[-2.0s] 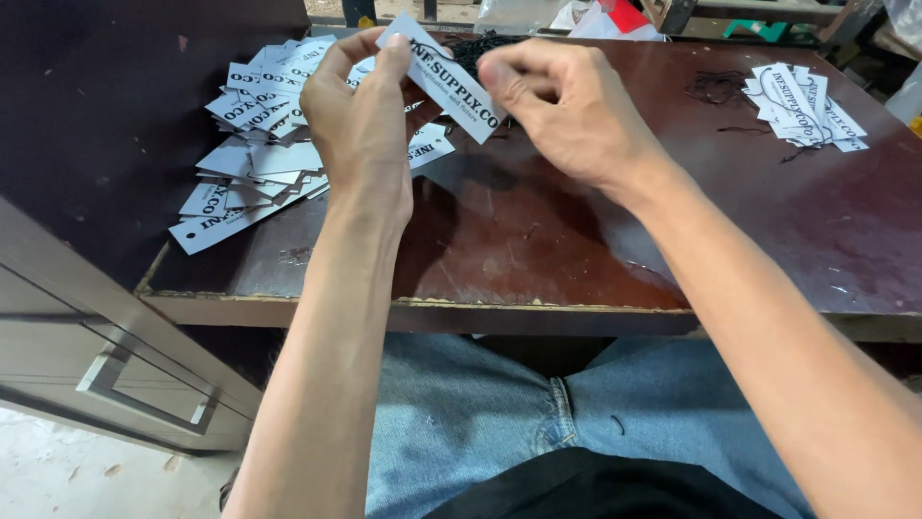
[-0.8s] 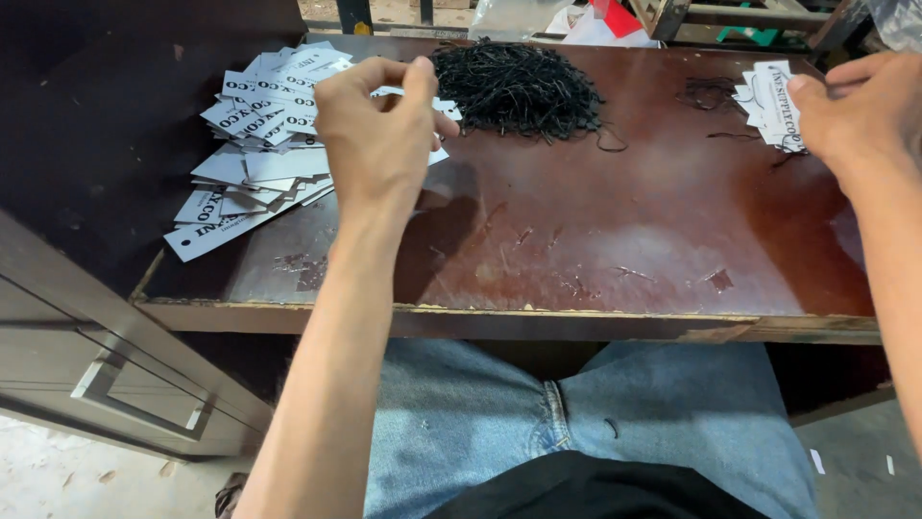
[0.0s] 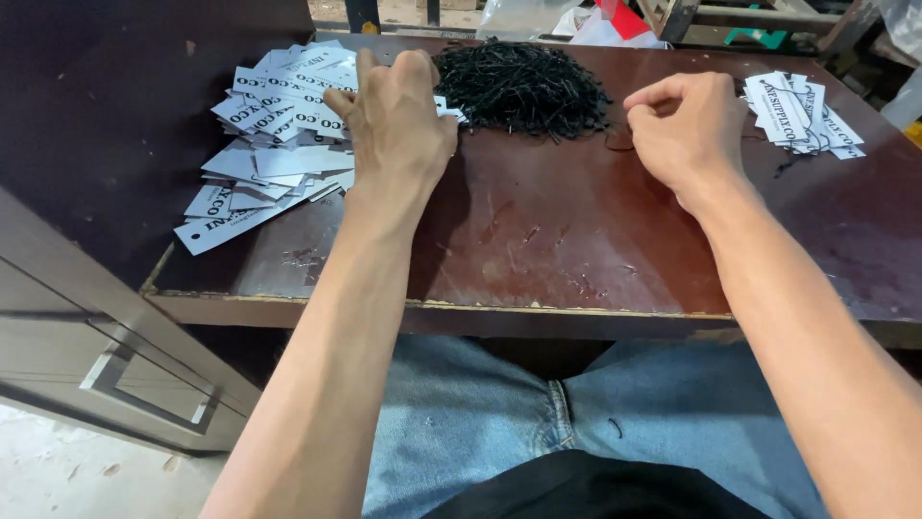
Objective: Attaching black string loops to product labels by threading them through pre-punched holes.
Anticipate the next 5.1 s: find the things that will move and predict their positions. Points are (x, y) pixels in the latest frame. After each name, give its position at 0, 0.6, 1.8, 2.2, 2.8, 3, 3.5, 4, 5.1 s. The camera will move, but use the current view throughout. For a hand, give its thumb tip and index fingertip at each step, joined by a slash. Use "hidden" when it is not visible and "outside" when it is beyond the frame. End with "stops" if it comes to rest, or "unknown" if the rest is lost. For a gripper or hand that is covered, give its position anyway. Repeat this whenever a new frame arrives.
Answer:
white printed label: (421, 112) (401, 103) (437, 93) (460, 115) (489, 129) (491, 133) (486, 133) (467, 115) (471, 123)
black string loop: (624, 131) (560, 127) (519, 115) (559, 118) (553, 118) (555, 120) (552, 129) (537, 122) (536, 121)
left hand: (437, 126)/(424, 102) (383, 117)/(356, 22) (431, 69)/(434, 60) (457, 82)/(469, 68) (490, 107)/(517, 69) (495, 107)/(522, 74) (497, 114)/(515, 74) (489, 75)/(494, 77) (496, 65)/(474, 31)
right hand: (650, 114)/(622, 111) (568, 113)/(553, 120) (521, 90)/(515, 104) (551, 88)/(556, 108) (538, 99)/(542, 130) (538, 97)/(541, 130) (536, 92)/(513, 95) (527, 94)/(520, 97) (530, 96)/(526, 110)

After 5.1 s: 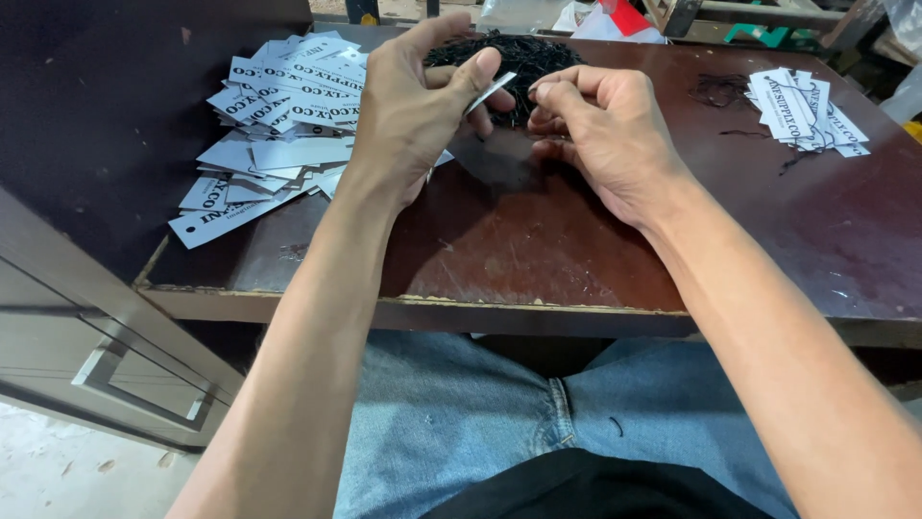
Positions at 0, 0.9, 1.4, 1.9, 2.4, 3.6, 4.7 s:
white printed label: (473, 114) (489, 143) (480, 134) (493, 143) (495, 144) (534, 139) (497, 112)
black string loop: (539, 112) (534, 106) (527, 91) (540, 96) (538, 97) (515, 85) (476, 65)
left hand: (500, 54)/(476, 19) (522, 77)/(512, 80) (504, 63)/(500, 78) (516, 67)/(516, 83) (516, 67)/(511, 83) (509, 80)/(513, 93) (462, 72)/(468, 78)
right hand: (533, 87)/(529, 101) (530, 88)/(510, 98) (532, 87)/(575, 117) (529, 81)/(523, 106) (519, 87)/(515, 108) (528, 73)/(515, 106) (625, 107)/(620, 106)

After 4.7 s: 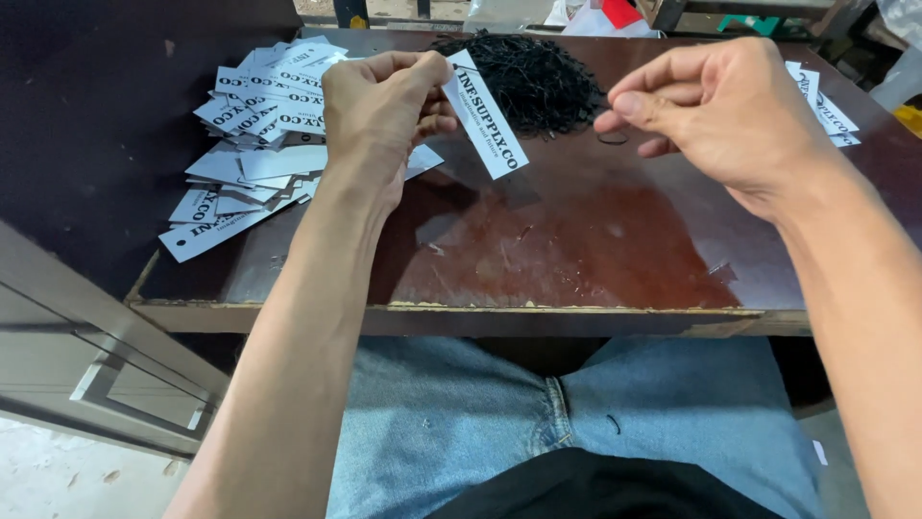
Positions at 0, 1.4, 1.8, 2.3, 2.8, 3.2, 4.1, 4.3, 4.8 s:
white printed label: (484, 114) (561, 83) (573, 80) (659, 78) (840, 84) (842, 88) (849, 99) stops
black string loop: (461, 68) (528, 98) (540, 134) (606, 132) hidden hidden hidden hidden hidden
left hand: (448, 75)/(453, 81) (505, 49)/(517, 59) (517, 46)/(521, 65) (503, 71)/(511, 78) (477, 90)/(480, 84) (484, 114)/(485, 135) (493, 124)/(495, 140) (493, 128)/(500, 140) (456, 150)/(458, 144)
right hand: (612, 105)/(607, 104) (563, 144)/(555, 135) (568, 143)/(555, 141) (659, 123)/(643, 119) (845, 94)/(854, 92) (707, 75)/(710, 66) (539, 120)/(540, 118) (535, 117)/(531, 117) (567, 121)/(566, 118)

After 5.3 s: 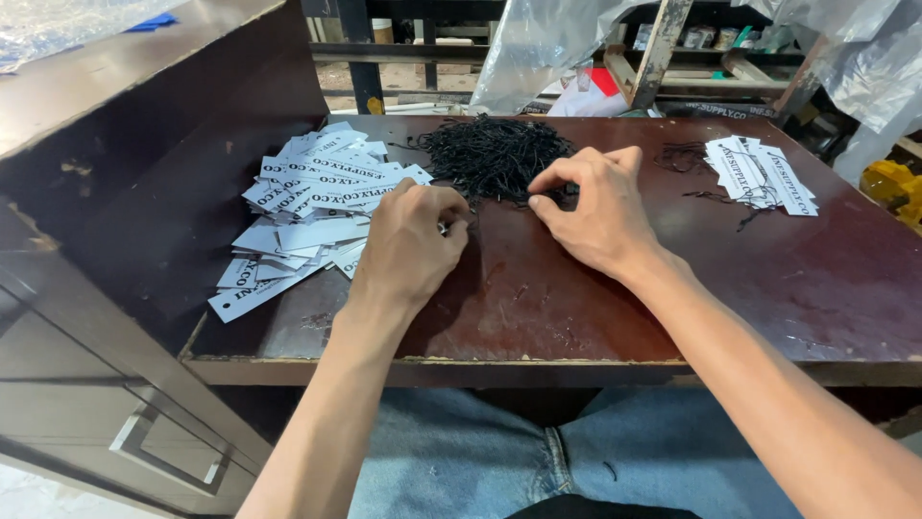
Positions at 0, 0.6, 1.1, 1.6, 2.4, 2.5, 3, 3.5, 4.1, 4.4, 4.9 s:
white printed label: (380, 250) (380, 250) (380, 250) (380, 250) (380, 250) (384, 248) (400, 240) (399, 240) (426, 237) (484, 246) (493, 248)
black string loop: hidden (502, 188) (542, 192) (558, 203) (615, 198) (620, 201) (580, 274) (579, 273) (564, 275) stops
left hand: (458, 221)/(466, 216) (452, 215)/(463, 206) (526, 203)/(539, 180) (475, 194)/(488, 175) (480, 208)/(487, 216) (473, 211)/(475, 204) (420, 242)/(413, 214) (409, 244)/(401, 214) (442, 223)/(448, 189) (507, 221)/(501, 192) (513, 219)/(508, 187)
right hand: (537, 201)/(538, 193) (508, 170)/(504, 166) (547, 156)/(533, 154) (568, 162)/(557, 164) (597, 161)/(590, 159) (599, 162)/(592, 161) (566, 202)/(560, 200) (559, 207)/(556, 202) (517, 219)/(509, 210) (507, 214)/(501, 209) (509, 205)/(503, 209)

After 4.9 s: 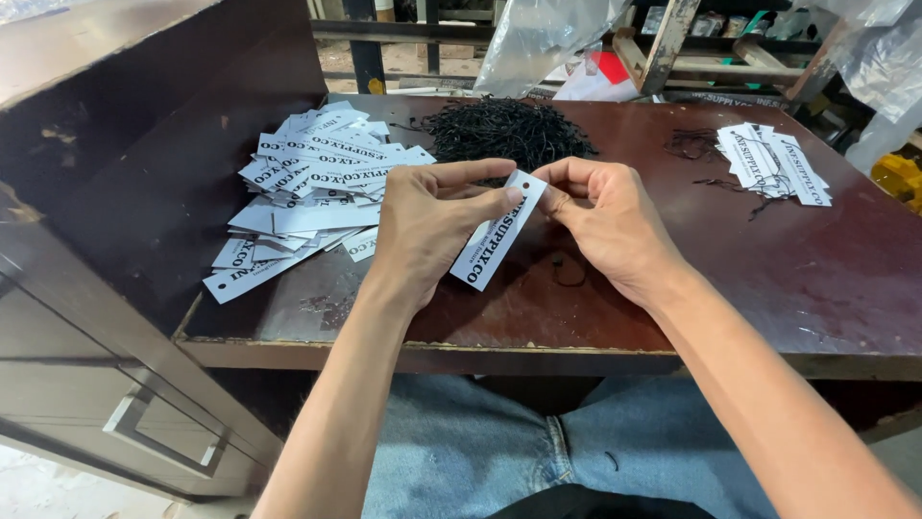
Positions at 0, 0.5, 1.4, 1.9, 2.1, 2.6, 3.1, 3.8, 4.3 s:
white printed label: (498, 229) (501, 228) (498, 235) (505, 235) (517, 214) (495, 179) (479, 163) (494, 177) (707, 109)
black string loop: (569, 264) (569, 263) (570, 262) (566, 257) (540, 203) (459, 186) (456, 187) (467, 201) (690, 153)
left hand: (520, 199)/(515, 166) (523, 200)/(520, 167) (535, 200)/(514, 166) (498, 188)/(497, 169) (493, 169)/(483, 156) (452, 149)/(441, 152) (431, 139)/(418, 147) (453, 143)/(443, 142) (446, 143)/(447, 144)
right hand: (516, 186)/(509, 189) (509, 187)/(508, 193) (508, 179)/(509, 197) (521, 170)/(509, 176) (538, 165)/(529, 173) (599, 181)/(598, 183) (605, 212)/(611, 221) (518, 224)/(517, 228) (711, 165)/(720, 160)

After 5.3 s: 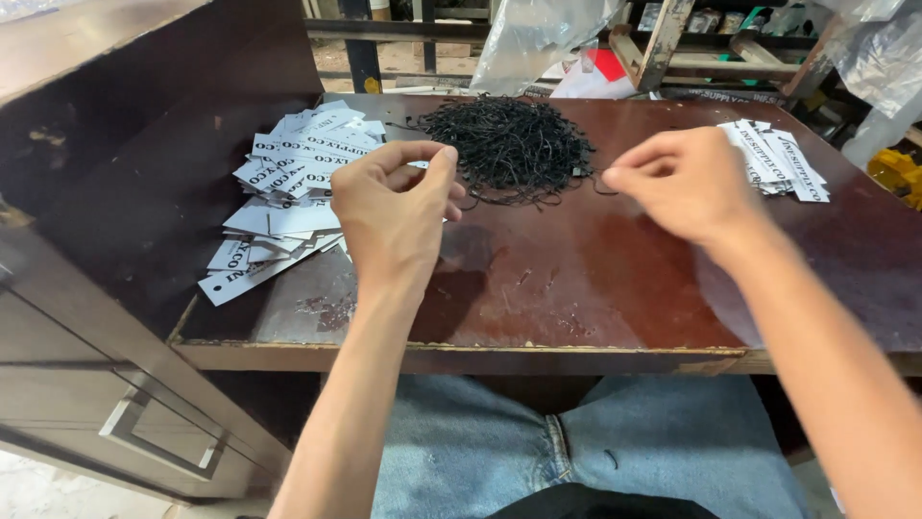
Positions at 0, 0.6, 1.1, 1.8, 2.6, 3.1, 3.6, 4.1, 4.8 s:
black string loop: (493, 203) (469, 214) (484, 218) (483, 215) (475, 220) (503, 211) (526, 207) (500, 218) (499, 224)
left hand: (451, 149)/(461, 158) (412, 154)/(424, 149) (423, 157)/(432, 152) (427, 162)/(434, 155) (431, 162)/(440, 157) (468, 167)/(473, 156) (405, 156)/(402, 139) (486, 183)/(472, 146) (487, 187)/(423, 147)
right hand: (606, 178)/(610, 176) (469, 205)/(467, 207) (501, 209)/(503, 213) (500, 199)/(505, 209) (484, 204)/(490, 217) (482, 158)/(484, 171) (549, 181)/(551, 182) (482, 202)/(466, 154) (483, 214)/(486, 199)

